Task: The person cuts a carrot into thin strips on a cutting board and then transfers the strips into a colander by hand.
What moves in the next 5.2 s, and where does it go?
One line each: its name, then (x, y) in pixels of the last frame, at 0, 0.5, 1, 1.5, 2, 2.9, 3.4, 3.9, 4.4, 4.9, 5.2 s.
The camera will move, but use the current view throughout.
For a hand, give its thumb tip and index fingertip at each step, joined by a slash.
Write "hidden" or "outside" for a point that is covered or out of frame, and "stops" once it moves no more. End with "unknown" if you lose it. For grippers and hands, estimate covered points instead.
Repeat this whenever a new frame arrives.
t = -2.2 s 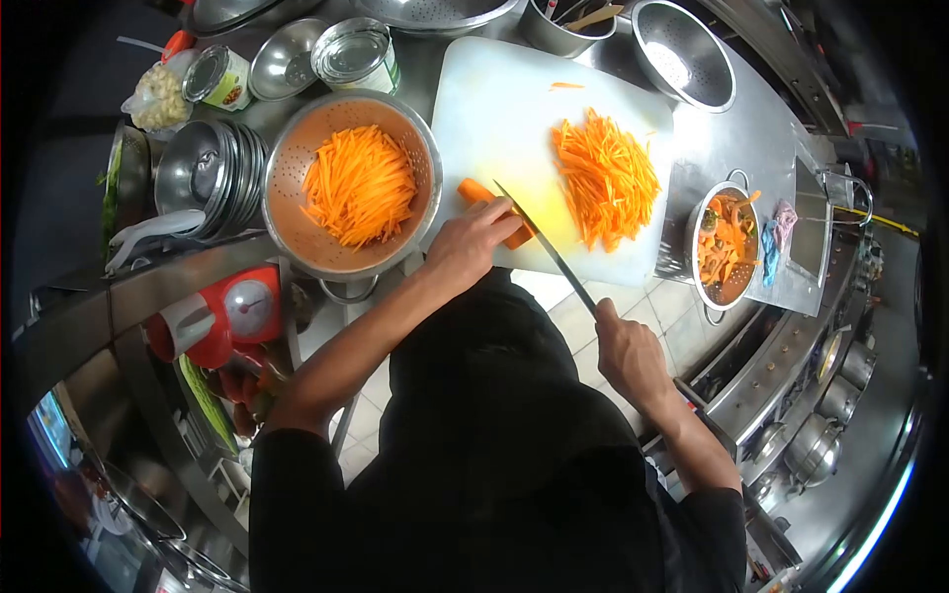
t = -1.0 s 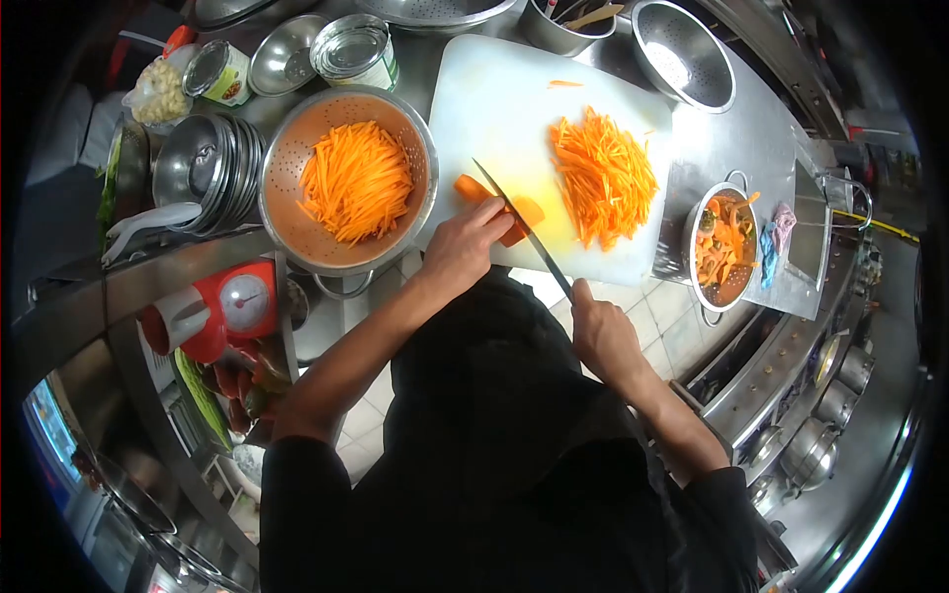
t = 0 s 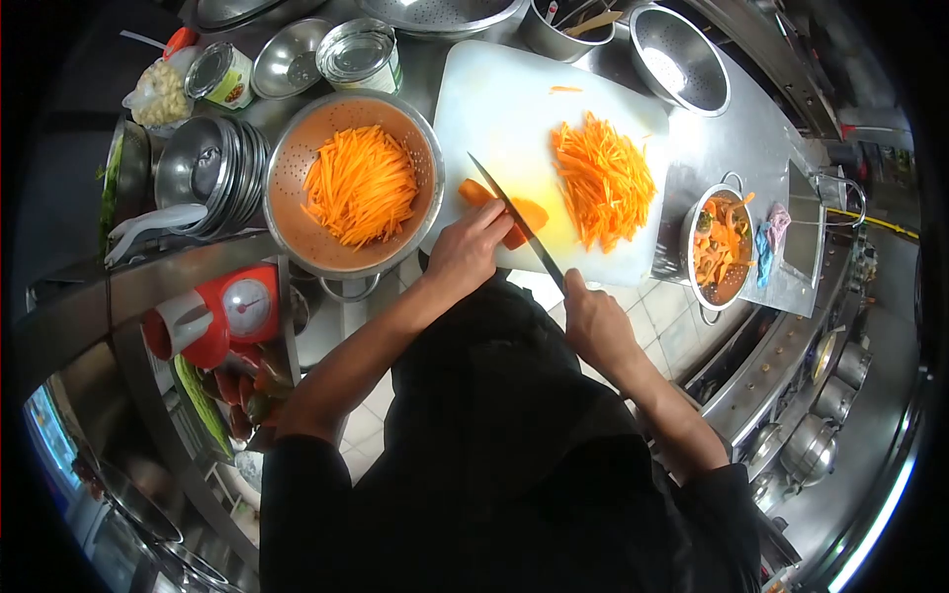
large kitchen knife: (528, 233) (522, 225) (512, 213) (523, 231) (511, 206) (520, 231) (513, 218) (506, 207) (498, 203) (494, 205) (502, 208)
left hand: (496, 230)/(506, 219) (496, 232)/(503, 214) (498, 231)/(505, 214) (488, 220)/(500, 205) (484, 222)/(496, 206) (487, 218)/(496, 203) (485, 219)/(495, 196) (487, 221)/(492, 198) (482, 213)/(491, 192) stops
right hand: (573, 299)/(573, 282) (572, 297)/(570, 277) (552, 270)/(551, 256) (569, 305)/(571, 287) (555, 279)/(554, 261) (555, 299)/(562, 286) (554, 285)/(559, 272) (540, 268)/(546, 257) (536, 261)/(536, 247) (530, 268)/(531, 253) (537, 259)/(539, 246)

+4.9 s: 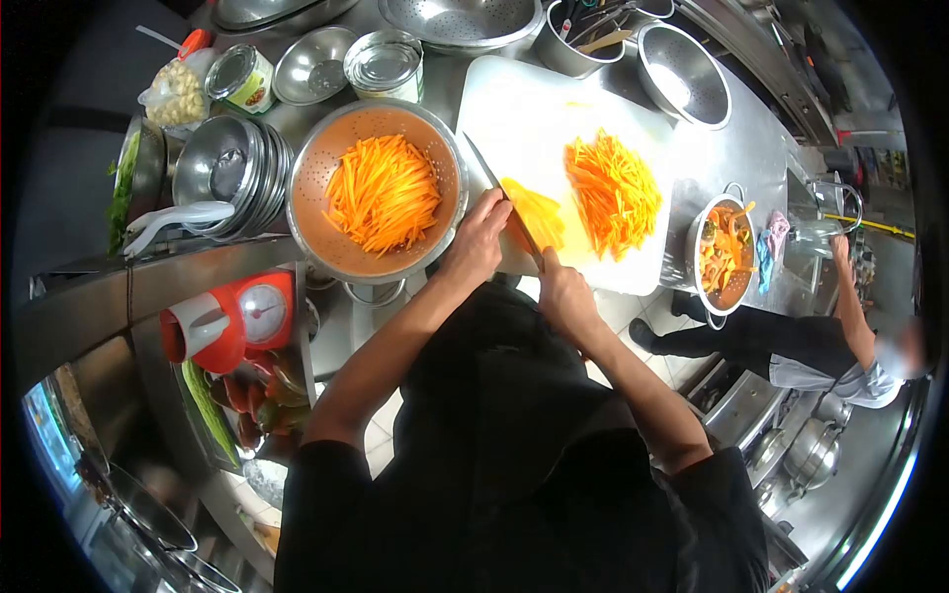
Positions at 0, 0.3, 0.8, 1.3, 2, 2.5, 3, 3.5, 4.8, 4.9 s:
large kitchen knife: (513, 215) (521, 218) (513, 216) (509, 213) (513, 209) (506, 214) (520, 221) (535, 237) (505, 212) (507, 208)
carrot piece: (513, 225) (513, 224) (510, 222) (509, 217) (507, 212) (504, 212) (497, 209) (503, 213) stops
left hand: (501, 222)/(512, 201) (499, 219)/(507, 198) (496, 217)/(507, 197) (494, 216)/(504, 196) (492, 209)/(500, 188) (493, 209)/(495, 188) (489, 206)/(497, 193) stops
right hand: (548, 275)/(548, 261) (554, 267)/(556, 255) (549, 274)/(547, 260) (544, 267)/(543, 254) (545, 260)/(549, 244) (538, 259)/(541, 244) (551, 268)/(554, 258) (583, 302)/(578, 284) (537, 259)/(539, 244) (542, 257)/(541, 240)

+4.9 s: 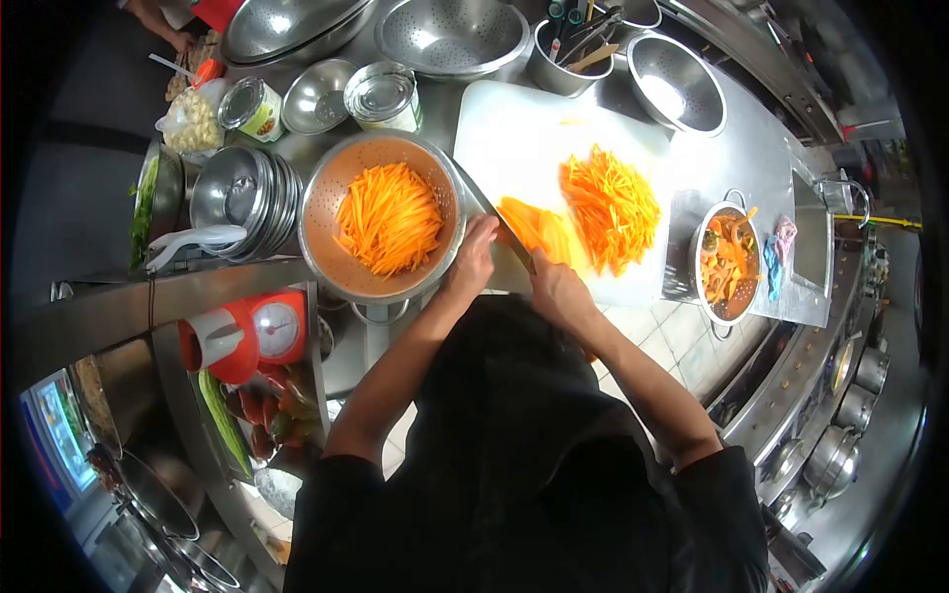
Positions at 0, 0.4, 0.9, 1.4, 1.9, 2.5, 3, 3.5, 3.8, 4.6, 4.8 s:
large kitchen knife: (504, 228) (500, 231) (503, 236) (538, 207) (561, 244) (625, 210) (614, 220) (630, 205) (599, 219) (593, 245) (589, 247)
carrot piece: (507, 230) (506, 231) (510, 230) (518, 226) (518, 226) (523, 237) (518, 234) (519, 226) (524, 233) stops
left hand: (490, 233)/(497, 219) (489, 231)/(496, 217) (489, 232)/(495, 219) (494, 255)/(499, 240) (745, 253)/(762, 241) (551, 261)/(557, 223) (543, 249)/(554, 214) (555, 256)/(559, 216) (556, 248)/(552, 205) (562, 263)/(567, 222) (558, 266)/(560, 214)
right hand: (540, 274)/(538, 259) (529, 270)/(532, 260) (529, 274)/(532, 262) (571, 262)/(570, 256) (595, 302)/(598, 286) (641, 280)/(642, 262) (632, 291)/(635, 269) (645, 281)/(649, 260) (625, 289)/(628, 266) (618, 304)/(616, 291) (617, 303)/(617, 292)

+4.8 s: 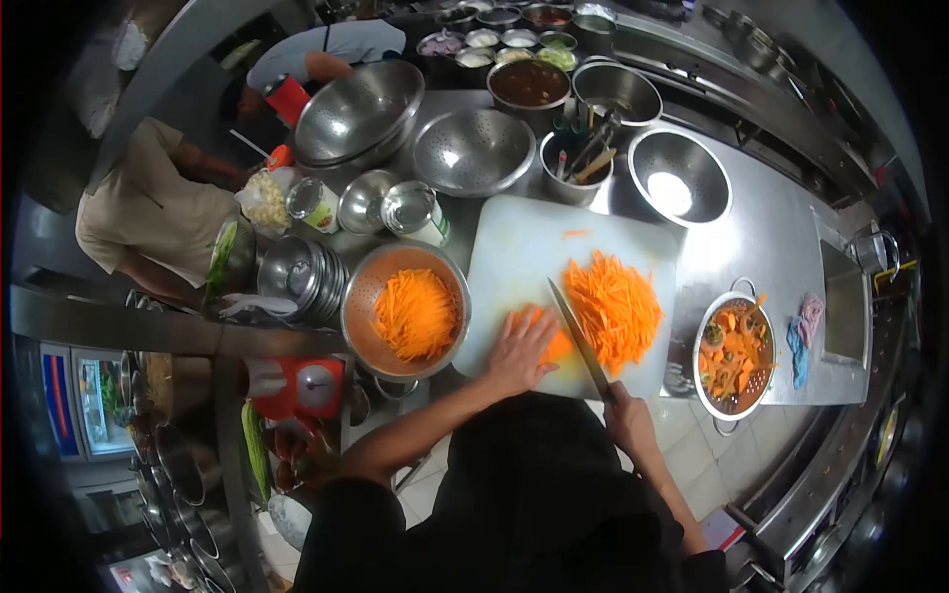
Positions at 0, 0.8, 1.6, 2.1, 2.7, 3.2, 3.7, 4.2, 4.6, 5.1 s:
large kitchen knife: (584, 347) (576, 348) (565, 335) (555, 325) (557, 322) (555, 329) (546, 318) (540, 311) (544, 324) (538, 320)
left hand: (554, 364)/(556, 317) (544, 348)/(557, 339) (545, 348)/(554, 341) (546, 350)/(552, 342) (531, 337)/(539, 331) (536, 341)/(544, 334) (537, 339)/(542, 333) (536, 342)/(542, 335) (533, 339)/(538, 333) (530, 336)/(532, 326)
right hand: (608, 400)/(609, 389) (608, 411)/(607, 397) (597, 391)/(598, 374) (593, 382)/(591, 361) (590, 374)/(593, 361) (590, 389)/(590, 371) (582, 375)/(581, 358) (576, 366)/(574, 349) (578, 378)/(577, 360) (573, 370)/(574, 355)

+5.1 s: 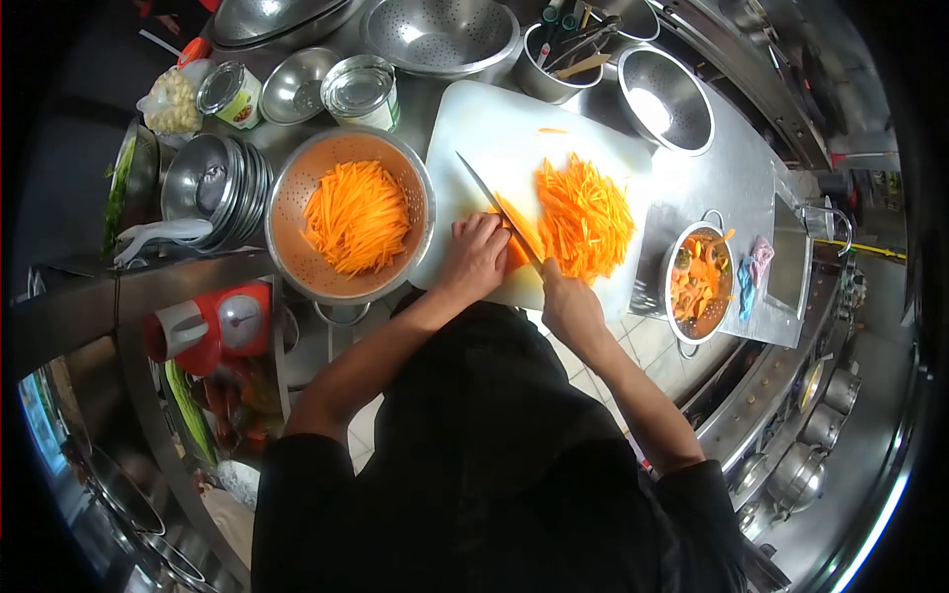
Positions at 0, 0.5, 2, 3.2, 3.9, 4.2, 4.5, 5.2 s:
large kitchen knife: (510, 225) (500, 218) (507, 242) (491, 230) (490, 234) (489, 235) (491, 243) (538, 220)
carrot piece: (507, 245) (505, 248) (494, 251) (490, 257) (489, 255) (489, 257) stops
left hand: (501, 244)/(506, 233) (501, 245)/(502, 236) (479, 252)/(494, 237) (474, 248)/(487, 232) (473, 247)/(478, 234) (470, 245)/(477, 234) (470, 246)/(474, 236) (485, 254)/(493, 235)
right hand: (550, 284)/(551, 268) (541, 279)/(543, 266) (548, 302)/(544, 289) (530, 298)/(531, 280) (531, 291)/(531, 279) (528, 295)/(532, 283) (527, 302)/(525, 279) (553, 280)/(558, 263)

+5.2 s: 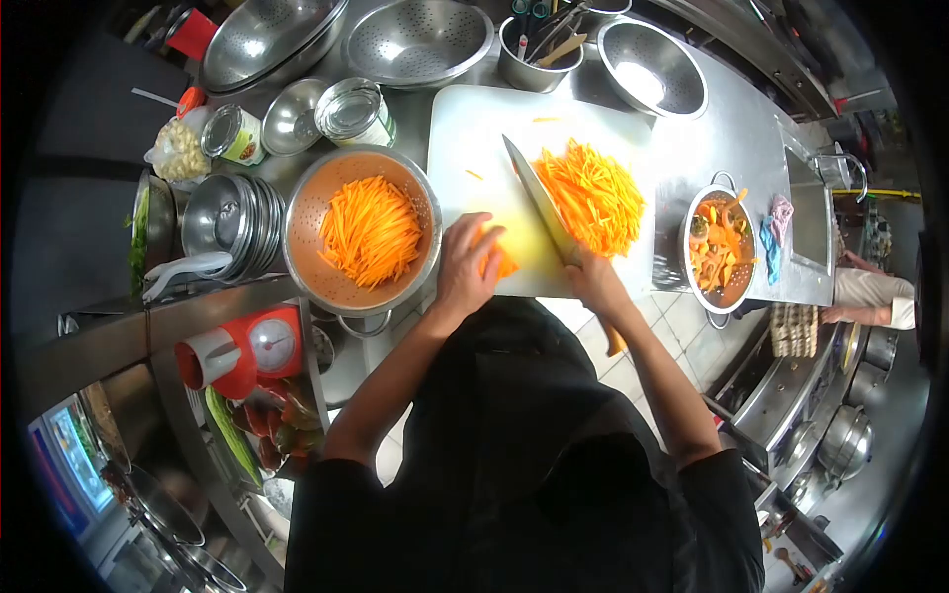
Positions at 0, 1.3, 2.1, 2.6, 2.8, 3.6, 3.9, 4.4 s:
large kitchen knife: (546, 209) (489, 236) (490, 228) (521, 225) (512, 229) (501, 235) (499, 245) (483, 235)
left hand: (495, 249)/(500, 228) (477, 245)/(479, 237) (480, 254)/(483, 237) (489, 267)/(504, 248) (484, 257)/(491, 239) (461, 248)/(469, 225) (467, 248)/(477, 232) (463, 254)/(476, 242)
right hand: (569, 266)/(572, 248) (537, 278)/(532, 266) (537, 273)/(533, 255) (552, 274)/(555, 260) (555, 282)/(555, 270) (553, 275)/(546, 260) (552, 297)/(546, 280) (528, 282)/(523, 257)

